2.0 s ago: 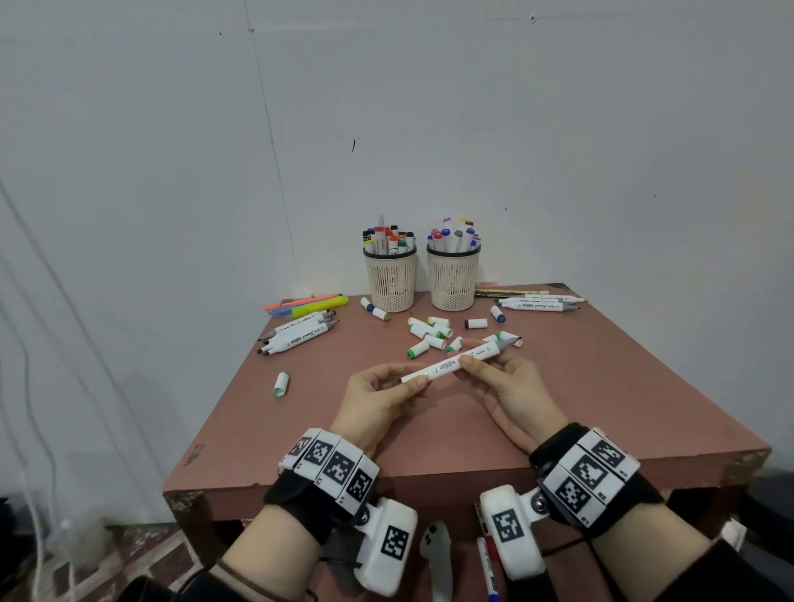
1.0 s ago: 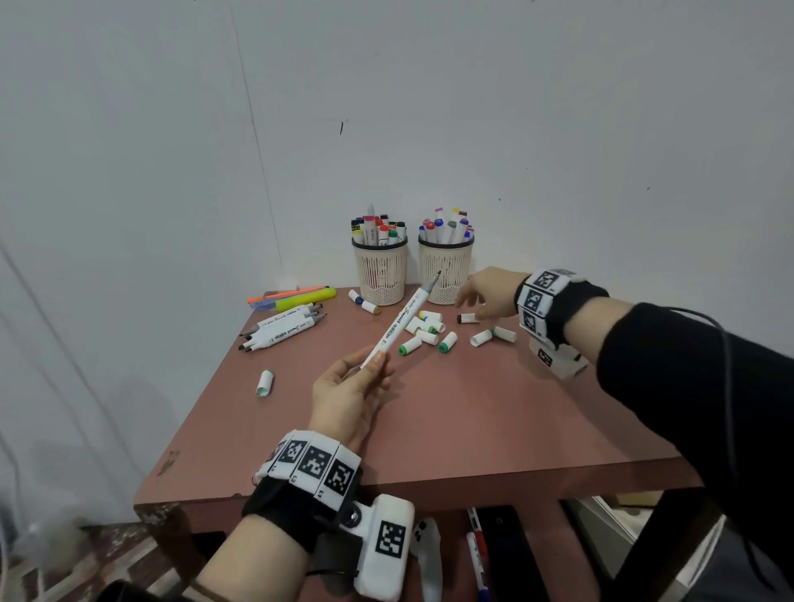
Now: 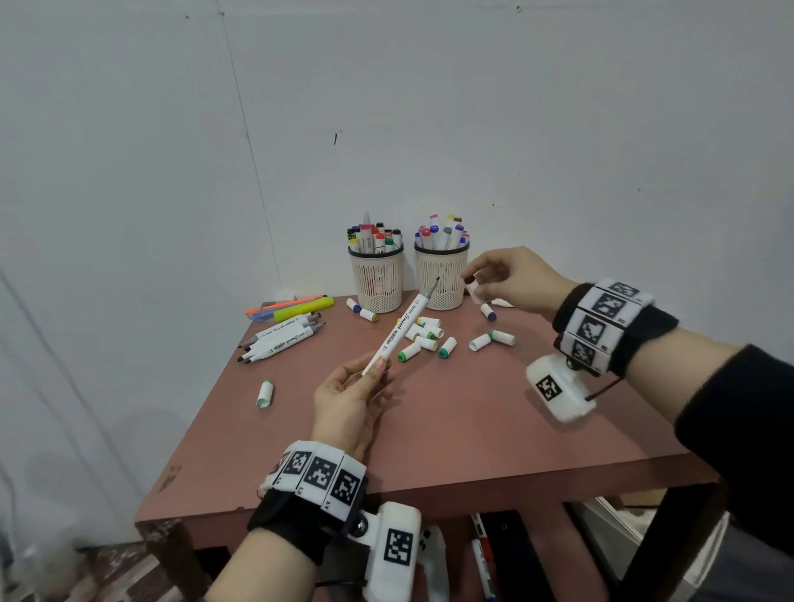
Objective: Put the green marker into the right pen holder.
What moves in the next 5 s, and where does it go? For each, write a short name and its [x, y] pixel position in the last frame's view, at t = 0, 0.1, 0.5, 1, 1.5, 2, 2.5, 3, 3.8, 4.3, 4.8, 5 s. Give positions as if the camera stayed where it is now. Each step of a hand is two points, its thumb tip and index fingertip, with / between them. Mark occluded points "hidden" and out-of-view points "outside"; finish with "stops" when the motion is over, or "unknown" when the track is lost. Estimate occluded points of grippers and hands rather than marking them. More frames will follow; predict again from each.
white marker with black ends: [401, 329] [402, 330] [406, 337] [424, 358] [443, 366] [444, 376] [441, 388] [445, 395] [461, 265] [431, 206] [434, 214] [436, 228]
white cap with black end: [474, 289] [482, 295] [518, 345] [535, 350] [515, 356] [502, 370] [495, 384] [498, 392] [515, 295] hidden hidden hidden
left hand: [383, 362]/[381, 358] [384, 364]/[381, 359] [381, 360]/[376, 351] [388, 368]/[389, 355] [398, 372]/[402, 360] [404, 384]/[400, 369] [399, 396]/[401, 384] [405, 404]/[412, 390] [420, 241]/[412, 216] [416, 177]/[414, 161] [426, 185]/[431, 169] [434, 204]/[436, 192]
right hand: [478, 295]/[465, 281] [483, 301]/[473, 282] [513, 340]/[521, 332] [531, 346]/[541, 338] [516, 355]/[526, 341] [495, 376]/[500, 360] [490, 393]/[485, 380] [487, 403]/[486, 388] [505, 304]/[506, 289] [514, 290]/[508, 282] [533, 307]/[517, 297] [533, 306]/[519, 297]

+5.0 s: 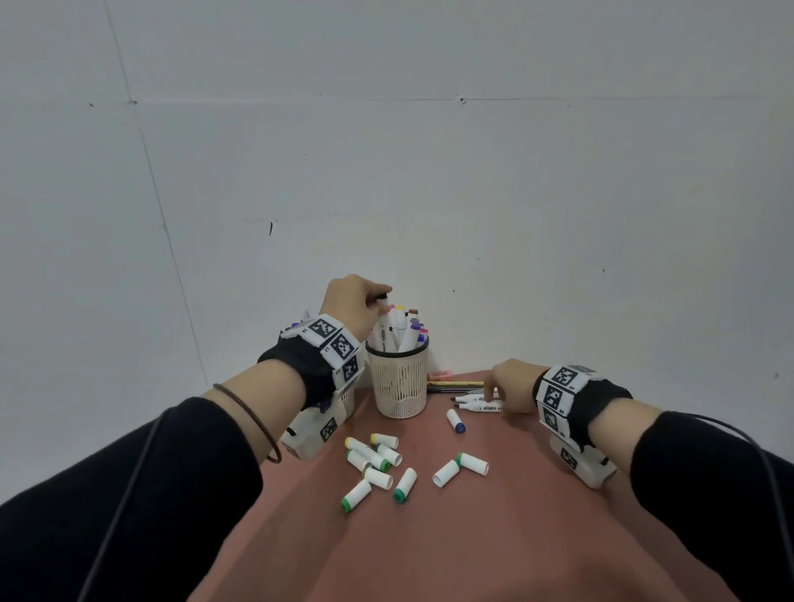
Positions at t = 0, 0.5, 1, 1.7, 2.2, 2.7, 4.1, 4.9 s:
white marker with black ends: [386, 329] [395, 338] stops
white marker with green tips: [489, 406] [503, 419] [480, 395] [490, 483] [512, 502] [508, 506] [421, 557] [407, 556]
white cap with green end: [356, 495] [356, 495] [356, 495] [356, 495] [353, 492] [354, 484] [343, 595] [334, 588]
left hand: [382, 301]/[386, 286] [396, 337]/[398, 319] [369, 420]/[376, 409] [351, 501]/[368, 478] [349, 502]/[360, 474] [343, 496]/[366, 485] outside/[342, 575] [341, 597]/[340, 569]
right hand: [506, 410]/[489, 397] [511, 421]/[495, 407] [479, 402]/[472, 384] [486, 476]/[470, 463] [508, 491]/[508, 485] [504, 494]/[508, 488] [409, 543]/[412, 543] [412, 547]/[410, 533]

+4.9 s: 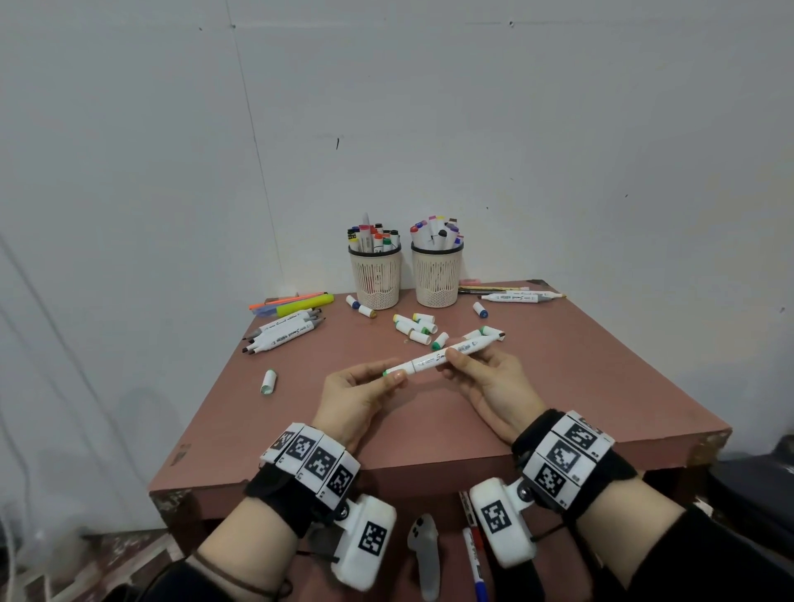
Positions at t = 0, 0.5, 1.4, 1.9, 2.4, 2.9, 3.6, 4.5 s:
white marker with green tips: [447, 354] [397, 319] [378, 310] [385, 314] [406, 323] [421, 338] [429, 348] [437, 369]
white cap with green end: [398, 370] [369, 353] [359, 347] [362, 347] [368, 350] [374, 354] [381, 357] [388, 372]
white cap with green end: [417, 328] [417, 328] [414, 325] [436, 307] [481, 319] [503, 331] [501, 339] [488, 367]
left hand: [402, 376]/[401, 363] [369, 354]/[368, 347] [358, 350]/[359, 347] [359, 351]/[358, 349] [369, 350]/[367, 344] [374, 356]/[375, 344] [382, 361]/[383, 346] [392, 378]/[392, 363]
right hand: [449, 354]/[448, 346] [450, 301]/[440, 294] [424, 329]/[415, 323] [449, 311]/[432, 301] [492, 317]/[483, 304] [504, 337]/[515, 320] [502, 343]/[509, 327] [476, 373]/[477, 362]

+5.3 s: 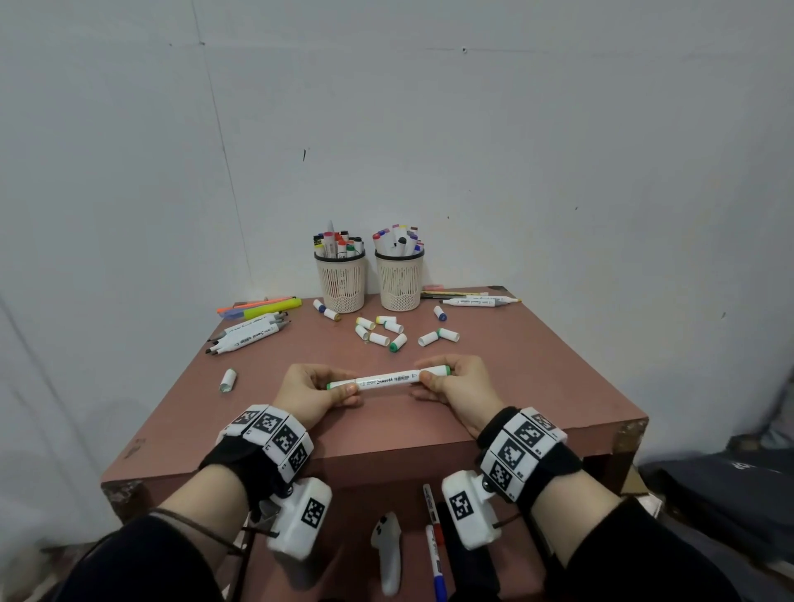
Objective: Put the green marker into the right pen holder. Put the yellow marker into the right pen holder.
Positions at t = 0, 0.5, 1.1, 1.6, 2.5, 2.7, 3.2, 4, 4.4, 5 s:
white marker with green tips: [388, 379] [389, 376] [378, 246] [372, 211] [390, 245] [385, 240] stops
white cap with green end: [341, 385] [342, 382] [329, 226] [349, 186] [387, 237] [382, 234] stops
white cap with green end: [435, 371] [436, 370] [426, 262] hidden hidden hidden hidden hidden hidden hidden
white marker with yellow tips: [475, 302] [475, 302] [475, 302] [475, 302] [470, 301] [466, 293] [438, 267] [410, 336] [432, 333] [433, 328]
white cap with pale green end: [228, 380] [228, 380] [228, 380] [228, 380] [228, 380] [228, 380] [228, 380] [235, 379] [314, 356] [346, 328]
left hand: [352, 390]/[357, 382] [357, 385]/[361, 376] [343, 234]/[338, 222] [364, 190]/[359, 180] [390, 244]/[394, 234] [386, 240]/[391, 226] [300, 310]/[307, 305] [228, 388]/[246, 372] [302, 360]/[315, 350] [340, 306]/[342, 302]
right hand: [420, 378]/[415, 372] [420, 374]/[411, 362] [431, 268]/[426, 256] [469, 276]/[456, 279] [475, 311]/[470, 304] [471, 302]/[464, 297] [443, 279]/[441, 271] [423, 333]/[416, 333] [443, 330]/[436, 327] [442, 327]/[437, 325]

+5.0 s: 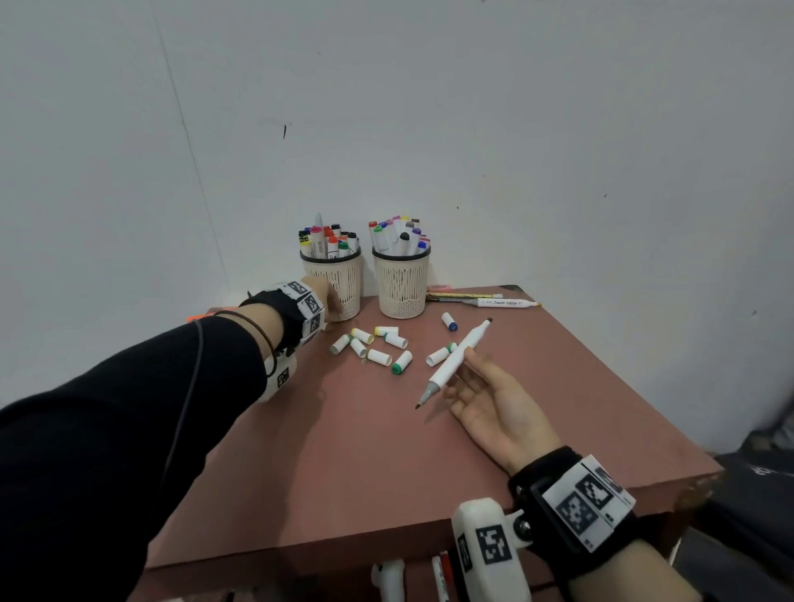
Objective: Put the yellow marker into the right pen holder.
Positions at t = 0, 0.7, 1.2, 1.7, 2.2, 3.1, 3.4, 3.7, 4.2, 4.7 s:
white marker with yellow tips: [454, 362] [452, 361] [455, 359] [443, 368] [425, 367] [397, 390] [398, 385] [364, 355] [333, 342] [330, 337]
white cap with yellow end: [318, 323] [313, 323] [307, 353] [337, 393] [343, 389] [338, 409] [342, 405] [326, 383] [303, 381] [303, 377]
white cap with yellow end: [378, 356] [378, 356] [378, 356] [378, 356] [378, 356] [378, 356] [378, 356] [378, 356] [378, 356] [394, 358]
left hand: [332, 316]/[335, 309] [322, 313]/[327, 310] [297, 348]/[296, 347] [324, 394]/[330, 386] [331, 396]/[337, 381] [345, 412]/[345, 396] [346, 406]/[349, 397] [318, 390]/[317, 387] [302, 385]/[298, 384] [300, 379]/[302, 380]
right hand: [459, 351]/[454, 349] [459, 351]/[452, 344] [459, 354]/[461, 350] [441, 367]/[447, 363] [424, 366]/[427, 358] [391, 391]/[394, 378] [395, 384]/[392, 375] [397, 377]/[393, 362] [386, 334]/[377, 324] [375, 362]/[373, 359]

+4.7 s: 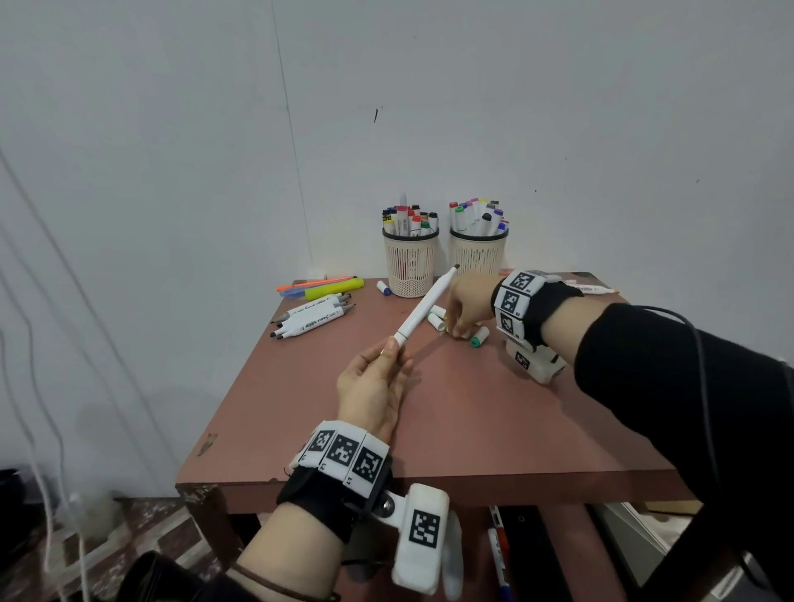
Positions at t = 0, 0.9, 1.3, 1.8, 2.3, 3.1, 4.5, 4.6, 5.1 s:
white marker with yellow tips: [426, 305] [426, 309] [458, 328] [477, 353] [478, 359] [477, 372] [473, 261] [478, 234] [461, 194]
white cap with yellow end: [398, 340] [394, 339] [414, 347] [425, 360] [427, 363] [423, 373] [425, 232] [431, 202] [438, 156]
white cap with yellow end: [477, 332] [528, 332] [562, 338] [565, 342] [543, 351] [531, 373] [517, 287] [521, 265] hidden
left hand: [395, 342]/[396, 343] [393, 340]/[389, 338] [415, 347]/[412, 343] [425, 358]/[426, 351] [429, 362]/[430, 353] [428, 379]/[429, 365] [431, 236]/[426, 216] [437, 207]/[432, 188] [443, 155]/[438, 137]
right hand: [454, 335]/[450, 333] [525, 336]/[521, 317] [559, 337]/[568, 330] [560, 340]/[570, 325] [539, 353]/[550, 335] [522, 376]/[525, 366] [523, 297]/[518, 284] [529, 275]/[523, 262] [569, 258]/[555, 257]

